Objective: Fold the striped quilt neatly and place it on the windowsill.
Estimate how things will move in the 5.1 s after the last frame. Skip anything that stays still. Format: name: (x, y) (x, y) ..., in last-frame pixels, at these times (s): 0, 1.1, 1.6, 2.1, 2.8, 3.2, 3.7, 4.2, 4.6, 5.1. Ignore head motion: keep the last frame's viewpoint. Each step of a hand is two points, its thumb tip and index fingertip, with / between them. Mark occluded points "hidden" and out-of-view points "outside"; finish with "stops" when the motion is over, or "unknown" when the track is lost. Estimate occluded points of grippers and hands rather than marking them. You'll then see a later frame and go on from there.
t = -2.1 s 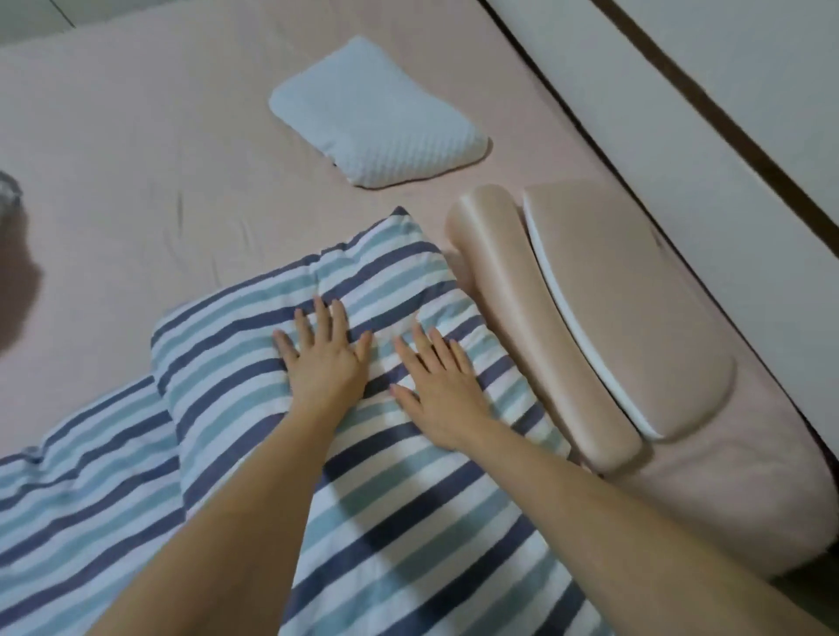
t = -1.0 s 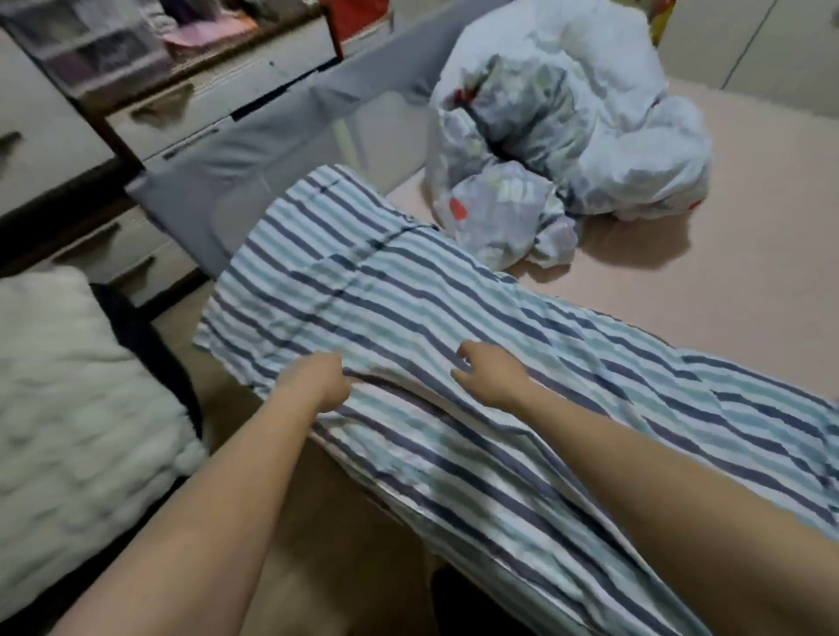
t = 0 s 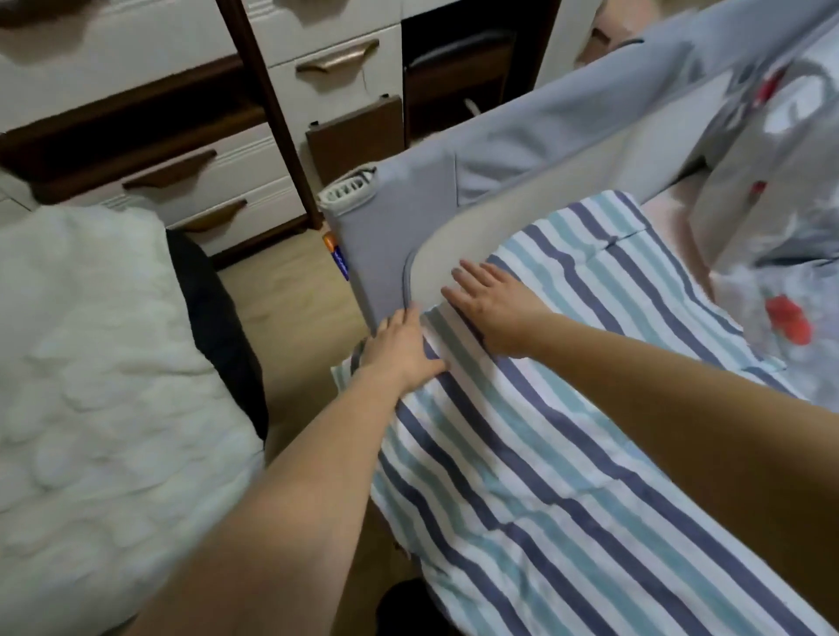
blue and white striped quilt: (577, 446) (569, 419) (558, 423) (634, 458) (757, 613) outside outside outside outside outside
left hand: (447, 362)/(412, 303) (466, 369)/(431, 305) (459, 349)/(458, 351) (422, 268)/(405, 251) (736, 453)/(673, 413) outside outside outside outside outside
right hand: (482, 328)/(445, 282) (486, 349)/(479, 314) (524, 355)/(470, 308) (525, 194)/(496, 169) (725, 284)/(686, 278) outside outside outside outside outside

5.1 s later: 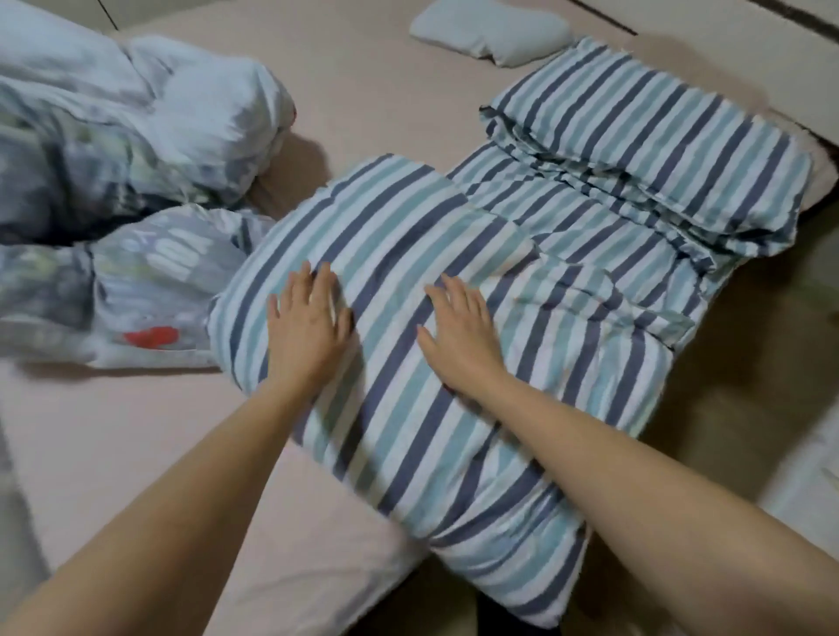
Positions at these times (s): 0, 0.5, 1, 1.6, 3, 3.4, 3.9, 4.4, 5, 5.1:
blue and white striped quilt: (505, 302) (415, 312) (393, 298) (457, 314) (491, 346) (481, 353) (493, 334) (532, 321) (547, 288) (563, 275)
left hand: (344, 302)/(321, 263) (234, 338)/(222, 322) (199, 292)/(208, 294) (477, 458)/(487, 391) (558, 495)/(520, 502) (623, 592)/(583, 573) (559, 497)/(574, 442) (562, 328)/(566, 277) (577, 325)/(570, 318) (594, 296)/(584, 283)
right hand: (418, 319)/(429, 278) (224, 340)/(220, 301) (223, 271)/(227, 263) (525, 493)/(543, 497) (588, 515)/(575, 502) (616, 606)/(599, 600) (570, 598)/(567, 596) (606, 345)/(632, 319) (608, 353)/(610, 353) (620, 301)/(624, 287)

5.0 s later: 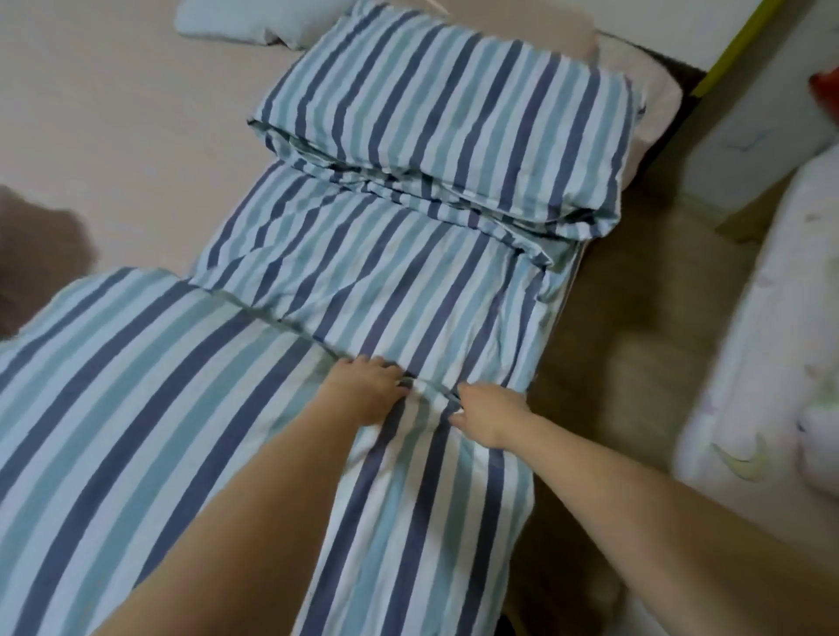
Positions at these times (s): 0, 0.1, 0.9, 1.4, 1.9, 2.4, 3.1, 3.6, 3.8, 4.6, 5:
blue and white striped quilt: (361, 348) (366, 334) (437, 192) (405, 248) (422, 222) (448, 133) (446, 142) (466, 166) (444, 206) (99, 510) outside
left hand: (403, 388)/(403, 372) (408, 352)/(401, 330) (430, 124)/(420, 156) (396, 197)/(322, 184) (453, 120)/(407, 117) (476, 64)/(417, 69) (438, 68)/(396, 105) outside outside outside unknown
right hand: (447, 413)/(457, 404) (439, 349)/(446, 325) (512, 178)/(479, 135) (505, 253)/(465, 192) (503, 133)/(492, 121) (480, 70)/(484, 57) (477, 73)/(477, 71) outside outside outside unknown

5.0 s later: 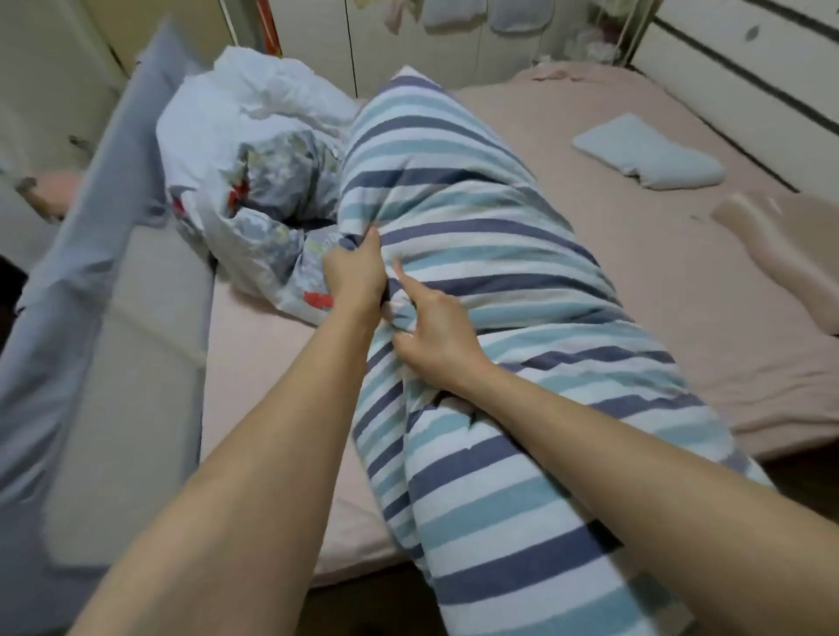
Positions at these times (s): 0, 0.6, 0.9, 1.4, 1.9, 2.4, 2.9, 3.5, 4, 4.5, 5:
blue and white striped quilt: (518, 380) (486, 366) (488, 321) (451, 344) (447, 357) (441, 369) (452, 354) (461, 324) (483, 347) (512, 353) (535, 419)
left hand: (374, 234)/(377, 252) (414, 240)/(376, 204) (442, 212)/(401, 190) (367, 283)/(348, 286) (388, 311)/(367, 328) (376, 316)/(361, 342) (395, 288)/(392, 302) (464, 266)/(460, 286) (494, 260)/(486, 268) (587, 285)/(575, 281) (735, 540)/(702, 459)
right hand: (405, 329)/(400, 253) (395, 346)/(390, 349) (468, 225)/(471, 197) (396, 286)/(420, 277) (421, 299)/(430, 296) (405, 315)/(429, 310) (438, 292)/(459, 294) (466, 249)/(486, 261) (518, 265)/(521, 273) (614, 306)/(606, 315) (714, 496)/(704, 472)

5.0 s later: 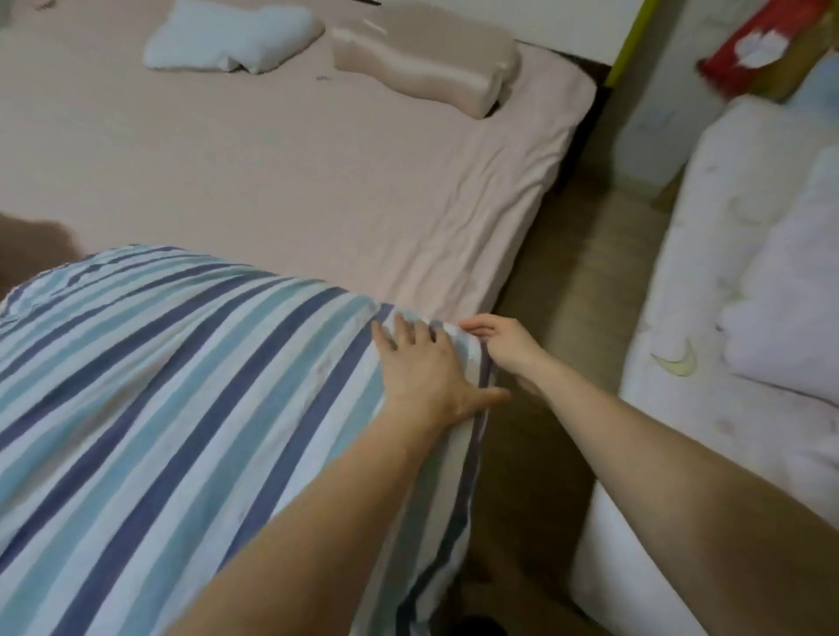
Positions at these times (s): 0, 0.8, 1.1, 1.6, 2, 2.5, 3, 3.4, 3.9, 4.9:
blue and white striped quilt: (249, 446) (275, 454) (230, 477) (164, 540) (50, 492) (6, 444) (97, 435) (122, 442) (136, 442) (437, 518)
left hand: (502, 385)/(436, 324) (417, 308)/(421, 323) (434, 323)/(417, 308) (70, 427)/outside outside outside (34, 493)/(14, 487) (52, 461)/(15, 432) (87, 464)/(45, 435) (377, 265)/(357, 213)
right hand: (477, 342)/(456, 327) (488, 358)/(488, 375) (491, 296)/(483, 287) (190, 361)/(188, 306) outside outside (67, 430)/(49, 419) (79, 428)/(50, 407) (93, 440)/(82, 422) (494, 297)/(492, 231)

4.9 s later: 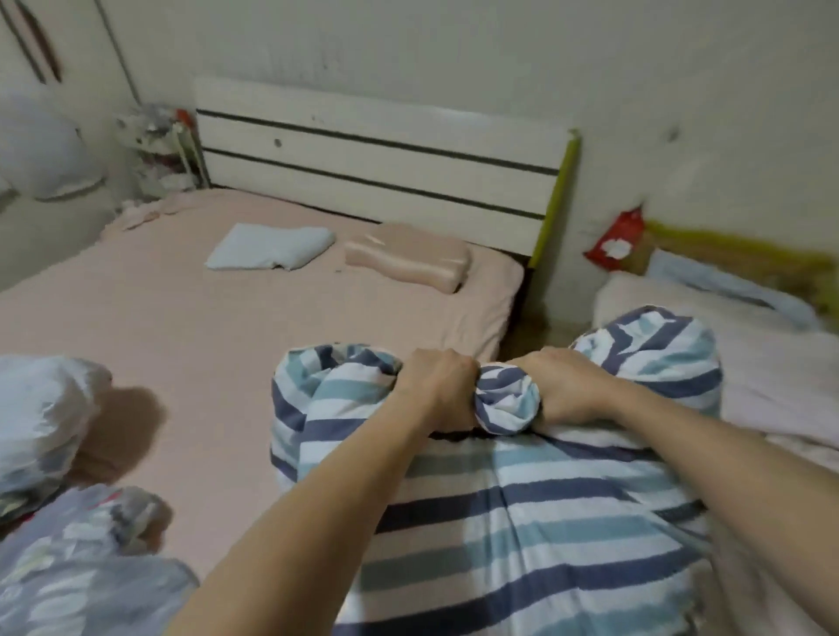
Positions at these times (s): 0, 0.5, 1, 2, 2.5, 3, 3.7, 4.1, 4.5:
blue and white striped quilt: (505, 492) outside hidden hidden hidden hidden hidden hidden hidden
left hand: (476, 407)/(466, 390) outside unknown
right hand: (513, 415)/(508, 393) outside unknown

